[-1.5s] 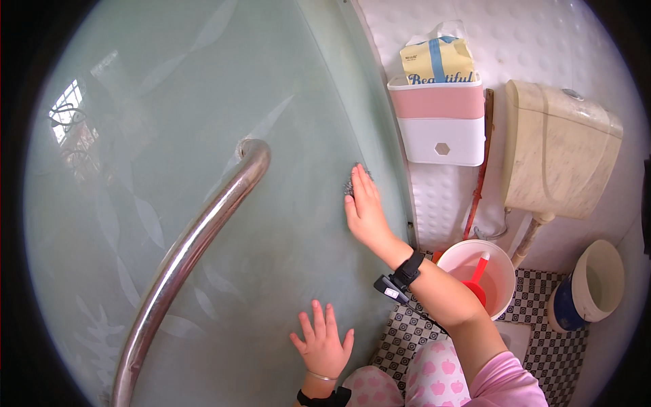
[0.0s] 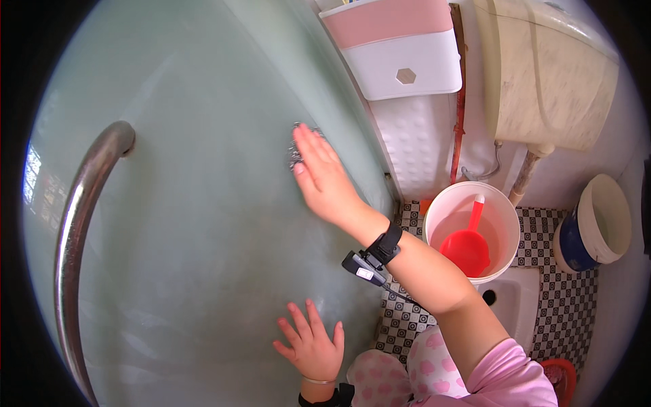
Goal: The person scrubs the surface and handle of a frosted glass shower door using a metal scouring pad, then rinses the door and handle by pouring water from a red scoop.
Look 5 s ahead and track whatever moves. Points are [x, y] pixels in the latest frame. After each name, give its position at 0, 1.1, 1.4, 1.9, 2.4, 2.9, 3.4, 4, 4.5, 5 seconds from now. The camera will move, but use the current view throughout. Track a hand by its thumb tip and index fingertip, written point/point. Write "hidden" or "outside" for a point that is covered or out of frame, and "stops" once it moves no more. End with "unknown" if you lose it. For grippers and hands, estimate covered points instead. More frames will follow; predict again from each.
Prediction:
metal scouring pad: [303, 149] [340, 216] [367, 224] [339, 233] [343, 285] [349, 276] [347, 275] [345, 301] [363, 264] [372, 261]
left hand: [335, 327]/[305, 305] [330, 324]/[299, 308] [356, 333]/[326, 312] [357, 342]/[330, 321] [355, 341]/[330, 322] [360, 343]/[336, 325] [364, 347]/[336, 330] [359, 346]/[333, 329] [365, 343]/[341, 322] [365, 350]/[336, 329]
right hand: [302, 169]/[303, 135] [340, 231]/[341, 205] [361, 225]/[365, 207] [336, 250]/[339, 222] [345, 300]/[339, 277] [350, 293]/[344, 272] [347, 295]/[340, 273] [350, 313]/[344, 293] [362, 274]/[364, 253] [365, 278]/[365, 257]

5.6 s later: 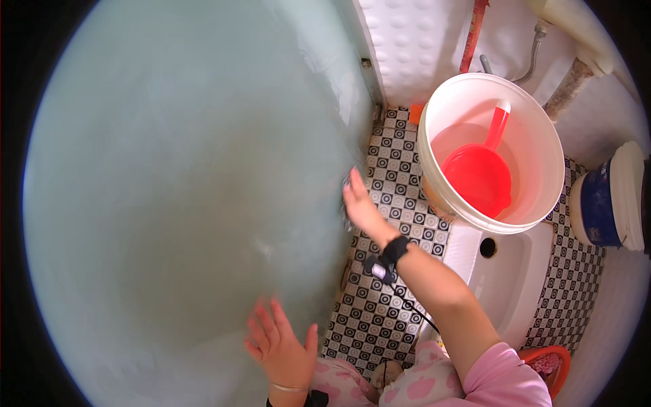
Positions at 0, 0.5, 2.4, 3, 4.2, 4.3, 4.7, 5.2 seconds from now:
metal scouring pad: [348, 195] [347, 190] [352, 218] [339, 244] [316, 268] [322, 269] [321, 203] [329, 216]
left hand: [313, 333]/[266, 305] [341, 311]/[300, 277] [348, 304]/[308, 271] unknown
right hand: [340, 187]/[347, 166] [343, 184]/[351, 163] [350, 211]/[358, 196] [334, 249]/[341, 223] [310, 293]/[310, 264] [314, 292]/[315, 263] [315, 217]/[325, 184] [326, 222]/[336, 196]

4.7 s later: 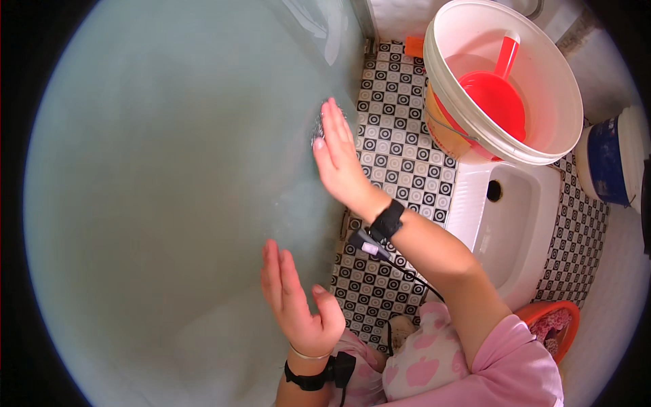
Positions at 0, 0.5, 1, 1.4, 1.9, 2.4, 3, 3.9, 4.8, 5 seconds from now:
metal scouring pad: [320, 129] [330, 147] [337, 185] [332, 224] [341, 189] [349, 165] [351, 162] [289, 148] [319, 191] [318, 128]
right hand: [314, 146]/[324, 107] [327, 154]/[337, 123] [332, 190]/[344, 168] [327, 224]/[340, 203] [338, 172]/[347, 154] [347, 145]/[355, 134] [349, 141]/[356, 130] [278, 189]/[271, 135] [315, 207]/[324, 169] [310, 145]/[317, 104]

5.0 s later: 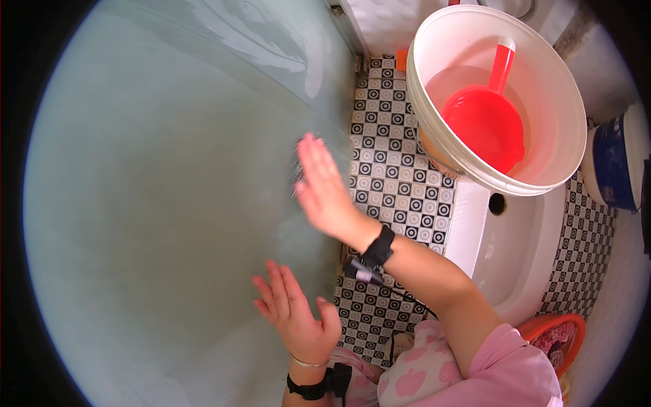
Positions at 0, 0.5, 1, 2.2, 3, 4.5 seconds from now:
metal scouring pad: [304, 168] [329, 237] [392, 197] [362, 216] outside hidden
red plastic scoop: [484, 124] [484, 124] [484, 128] [462, 126] [625, 94] hidden
left hand: [314, 305]/[279, 266] [376, 267]/[325, 224] [397, 226]/[379, 181] [373, 247]/[343, 200] outside unknown
right hand: [298, 184]/[302, 143] [330, 233]/[308, 191] [494, 80]/[481, 73] [512, 138]/[514, 129] unknown

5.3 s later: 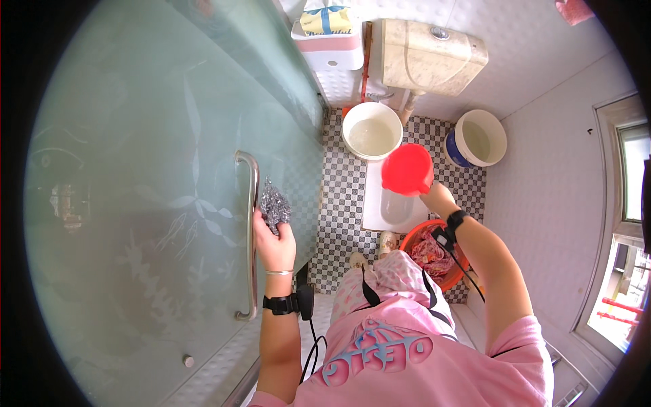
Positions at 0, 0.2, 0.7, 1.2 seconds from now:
metal scouring pad: [274, 207] [275, 188] [274, 192] [270, 215]
red plastic scoop: [408, 170] [414, 187] [324, 104] [392, 173]
left hand: [279, 222]/[260, 206] [275, 205]/[262, 191] [268, 202]/[260, 193] [267, 226]/[258, 217]
right hand: [421, 196]/[428, 197] [429, 209]/[432, 211] [339, 128]/[345, 134] [400, 193]/[402, 195]

